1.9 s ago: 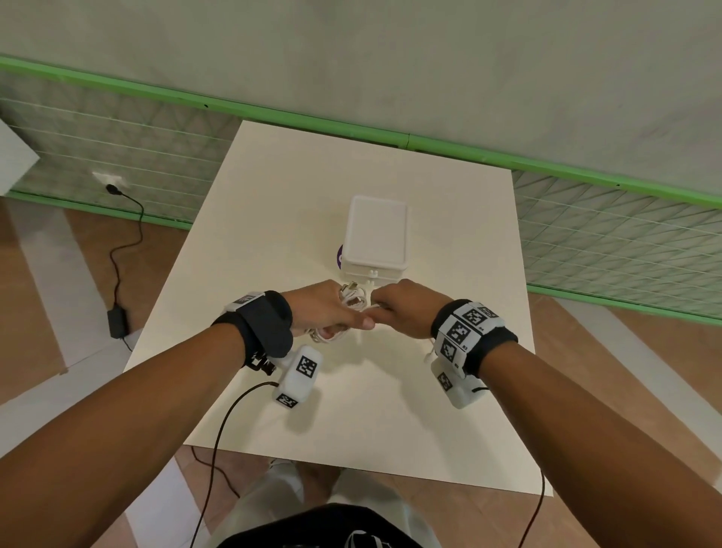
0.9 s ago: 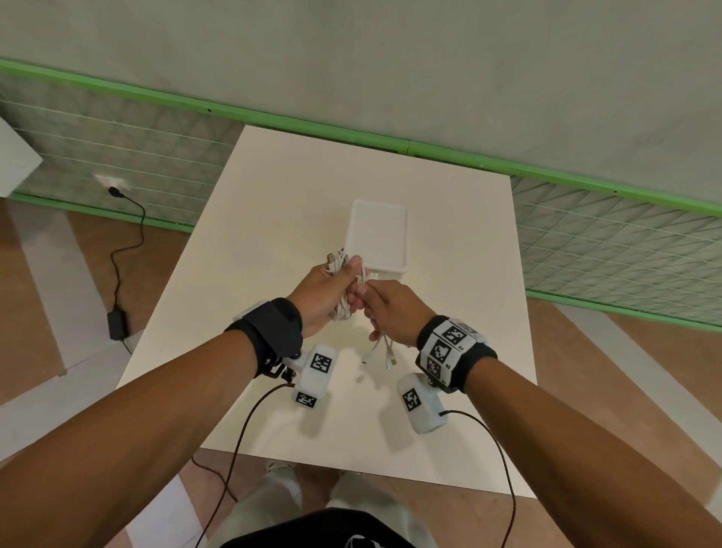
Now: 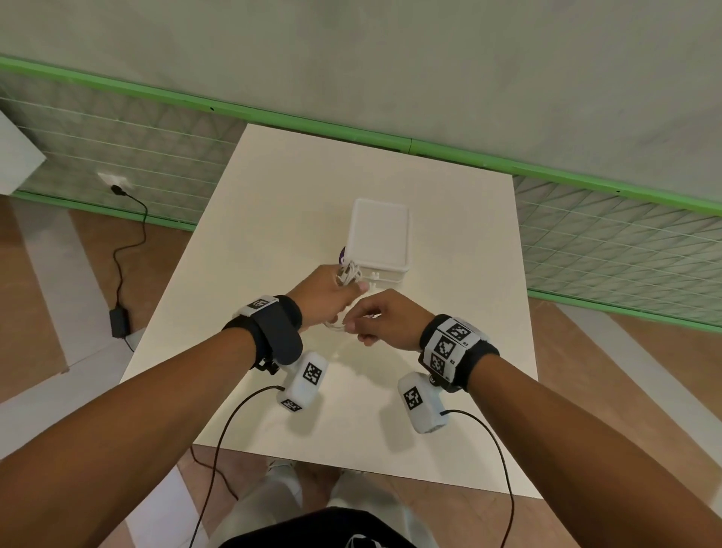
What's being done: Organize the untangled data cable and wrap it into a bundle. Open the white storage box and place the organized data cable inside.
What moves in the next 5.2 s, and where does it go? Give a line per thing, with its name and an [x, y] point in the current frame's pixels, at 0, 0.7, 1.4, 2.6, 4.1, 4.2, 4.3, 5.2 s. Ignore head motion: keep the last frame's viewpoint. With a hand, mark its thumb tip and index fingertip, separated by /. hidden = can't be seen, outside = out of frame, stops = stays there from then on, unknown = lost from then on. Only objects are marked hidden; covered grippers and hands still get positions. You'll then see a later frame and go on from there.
white data cable: [349, 278] [350, 314] [367, 316] hidden hidden [367, 314] [366, 314] [381, 257]
left hand: [365, 284]/[355, 296] [376, 304]/[364, 327] [354, 331]/[368, 293] [354, 321]/[353, 316] [347, 309]/[348, 311] [348, 311]/[349, 311] [351, 315]/[350, 312] [359, 287]/[352, 297]
right hand: [349, 326]/[349, 330] [360, 326]/[371, 304] [367, 323]/[367, 288] [358, 347]/[370, 334] [360, 323]/[369, 315] [358, 329]/[368, 319] [354, 334]/[366, 324] [378, 270]/[382, 267]

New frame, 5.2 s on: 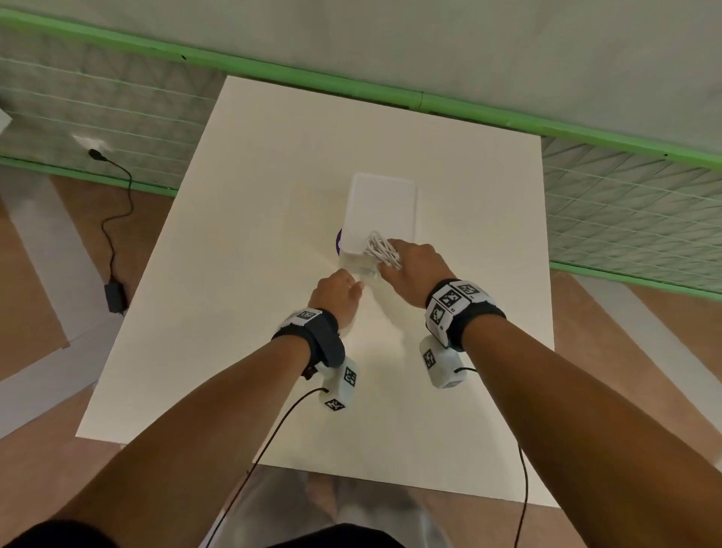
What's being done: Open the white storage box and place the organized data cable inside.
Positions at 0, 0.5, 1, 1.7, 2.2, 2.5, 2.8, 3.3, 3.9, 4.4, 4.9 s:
white data cable: [384, 251] [385, 245] [387, 249] [385, 251] [357, 289] [354, 286] [355, 283] [354, 285] [366, 291] stops
clear plastic storage box drawer: [363, 272] [365, 269] [365, 289] [356, 299] [356, 299] [356, 299] [356, 299] [356, 299] [356, 299] [367, 298] [372, 290]
left hand: [358, 281]/[351, 291] [372, 277]/[375, 288] [369, 300]/[370, 311] [319, 290]/[313, 299] [354, 243]/[362, 222] stops
right hand: [379, 265]/[385, 261] [380, 262]/[389, 267] [382, 264]/[392, 274] [380, 265]/[389, 266] [365, 303]/[374, 299] [366, 306]/[368, 301] [342, 299]/[377, 284] [354, 301]/[378, 286] [391, 297]/[397, 307] [369, 326]/[360, 332] [378, 302]/[370, 316]

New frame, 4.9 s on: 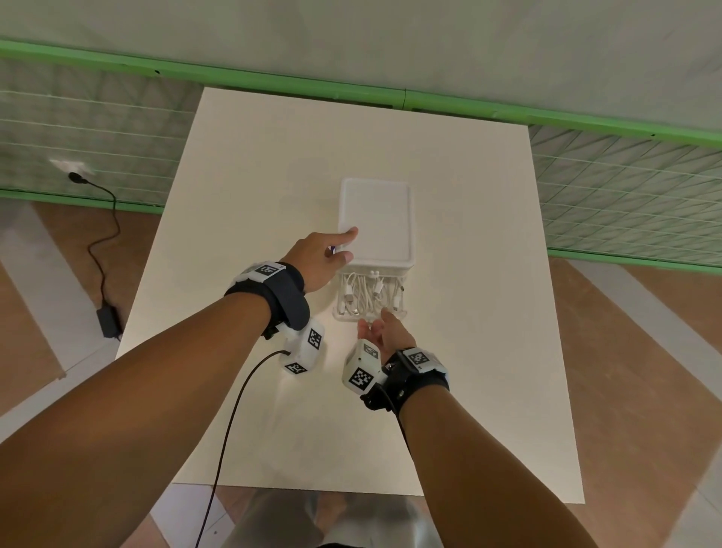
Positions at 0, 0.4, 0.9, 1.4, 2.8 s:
right hand: [378, 308]/[371, 322] [363, 276]/[362, 316] [336, 275]/[356, 322] [355, 280]/[364, 317] [401, 274]/[378, 297]

